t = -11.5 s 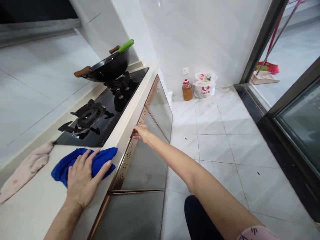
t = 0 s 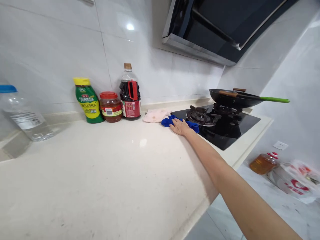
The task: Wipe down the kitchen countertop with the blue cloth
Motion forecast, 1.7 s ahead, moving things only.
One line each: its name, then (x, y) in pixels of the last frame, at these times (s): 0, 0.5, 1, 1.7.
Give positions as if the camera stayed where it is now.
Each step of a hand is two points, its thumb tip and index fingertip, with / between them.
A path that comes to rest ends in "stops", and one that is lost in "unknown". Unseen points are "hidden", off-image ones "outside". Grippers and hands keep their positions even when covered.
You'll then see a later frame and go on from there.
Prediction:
blue cloth: (179, 123) (192, 135) (202, 177) outside
right hand: (170, 125)/(171, 121) (183, 139)/(185, 133) (191, 169)/(196, 161) outside

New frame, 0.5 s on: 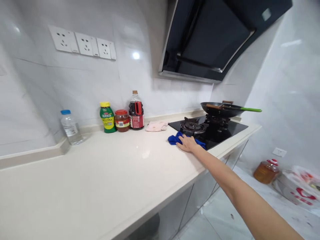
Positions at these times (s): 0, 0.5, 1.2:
blue cloth: (184, 140) (189, 169) (31, 210)
right hand: (177, 143)/(179, 139) (179, 163)/(185, 158) outside/(10, 206)

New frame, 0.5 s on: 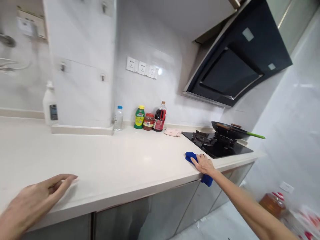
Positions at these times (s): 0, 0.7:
blue cloth: (198, 165) (103, 159)
right hand: (192, 159)/(195, 157) (86, 161)/(92, 153)

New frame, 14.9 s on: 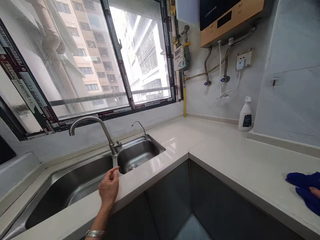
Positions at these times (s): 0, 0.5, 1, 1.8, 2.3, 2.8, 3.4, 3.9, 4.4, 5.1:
blue cloth: hidden hidden (217, 155) (212, 161) outside outside outside outside outside (297, 154)
left hand: (116, 172)/(118, 169) (110, 186)/(115, 185) (108, 188)/(112, 191) unknown

